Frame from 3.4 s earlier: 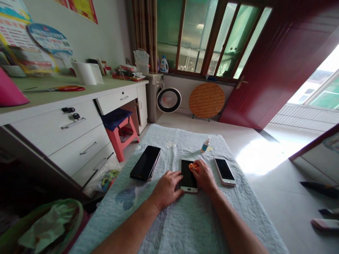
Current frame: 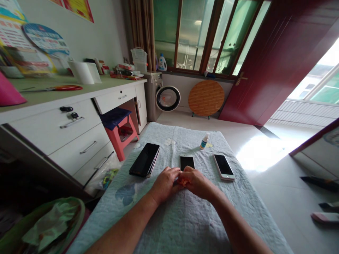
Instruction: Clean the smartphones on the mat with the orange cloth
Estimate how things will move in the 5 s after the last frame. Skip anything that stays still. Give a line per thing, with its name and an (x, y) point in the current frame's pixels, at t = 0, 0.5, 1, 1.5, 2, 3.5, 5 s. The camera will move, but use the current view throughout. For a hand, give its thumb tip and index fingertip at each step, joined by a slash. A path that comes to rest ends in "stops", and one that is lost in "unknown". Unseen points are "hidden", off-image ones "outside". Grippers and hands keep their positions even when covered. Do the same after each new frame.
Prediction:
orange cloth: (184, 181) (190, 172) (185, 180) (186, 178) (185, 179) (193, 183) (192, 182)
right hand: (185, 184)/(180, 184) (192, 173)/(186, 174) (185, 183)/(181, 184) (188, 181)/(183, 181) (187, 183)/(181, 183) (195, 186)/(189, 186) (192, 186)/(187, 185)

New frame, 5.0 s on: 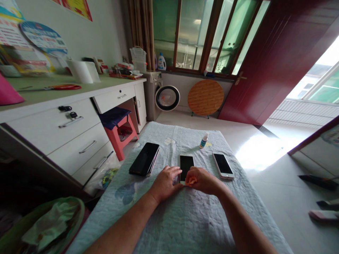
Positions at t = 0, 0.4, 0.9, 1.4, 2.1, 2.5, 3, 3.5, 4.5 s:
orange cloth: (191, 181) (195, 182) (200, 180) (195, 181) (191, 171) (189, 170) (187, 169) (185, 171) (193, 164)
right hand: (192, 185)/(186, 184) (199, 185)/(191, 186) (203, 184)/(197, 186) (198, 185)/(192, 185) (193, 174)/(187, 173) (191, 172)/(186, 171) (190, 171)/(183, 170) (186, 172)/(180, 172) (195, 166)/(190, 166)

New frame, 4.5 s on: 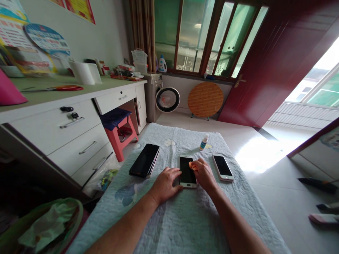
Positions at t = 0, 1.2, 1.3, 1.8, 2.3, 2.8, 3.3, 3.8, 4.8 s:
orange cloth: (193, 166) (189, 157) (186, 157) (183, 170) (191, 176) (189, 179) (191, 184) (197, 184) (198, 180)
right hand: (195, 168)/(190, 168) (191, 157)/(188, 159) (188, 157)/(184, 158) (186, 172)/(181, 174) (195, 177)/(190, 181) (191, 181)/(187, 184) (194, 185)/(189, 189) (198, 184)/(194, 188) (198, 180)/(197, 183)

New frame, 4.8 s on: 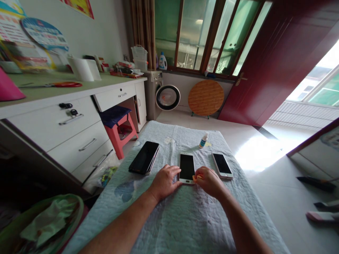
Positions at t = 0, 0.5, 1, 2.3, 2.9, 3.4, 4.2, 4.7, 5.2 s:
orange cloth: (197, 178) (199, 171) (192, 171) (184, 172) (183, 176) (184, 180) (182, 178) (189, 173) (180, 180)
white and gold smartphone: (187, 169) (187, 167) (182, 164) (182, 163) (181, 167) stops
left hand: (181, 183)/(183, 171) (183, 183)/(183, 172) (184, 179)/(183, 171) (181, 175)/(181, 163) (182, 184)/(178, 166) (184, 183)/(175, 166) (183, 182)/(177, 168) (185, 186)/(178, 167) (183, 184)/(179, 167)
right hand: (197, 178)/(196, 180) (198, 172)/(196, 173) (187, 173)/(188, 172) (183, 176)/(178, 171) (185, 179)/(178, 174) (185, 180)/(179, 180) (182, 178)/(178, 179) (191, 176)/(186, 175) (181, 181)/(176, 182)

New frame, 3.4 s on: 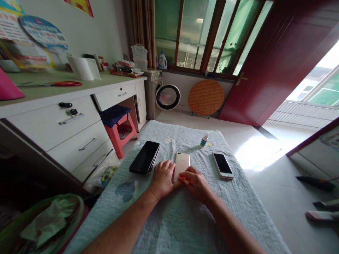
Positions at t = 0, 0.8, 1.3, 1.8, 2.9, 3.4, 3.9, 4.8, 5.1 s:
orange cloth: (184, 180) (182, 178) (189, 173) (181, 180) (180, 183) (189, 185) (184, 184) stops
right hand: (185, 180)/(179, 180) (183, 178)/(179, 179) (192, 176)/(186, 175) (182, 181)/(176, 182) (182, 183)/(177, 186) (193, 183)/(189, 188) (188, 184)/(180, 186) (183, 180)/(179, 183) (177, 183)/(170, 182)

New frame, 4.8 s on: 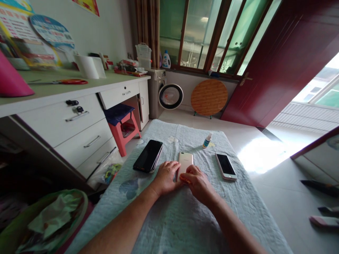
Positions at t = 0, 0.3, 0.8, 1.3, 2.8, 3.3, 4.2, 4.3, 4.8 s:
orange cloth: (184, 180) (186, 182) (189, 185) (194, 180) (191, 179) (188, 179) (187, 164) (183, 169) (183, 164)
right hand: (186, 180)/(182, 183) (180, 182)/(173, 182) (193, 185)/(186, 187) (197, 181)/(190, 182) (191, 179)/(189, 180) (189, 178)/(184, 181) (186, 164)/(184, 168) (184, 169)/(183, 174) (182, 163)/(180, 165)

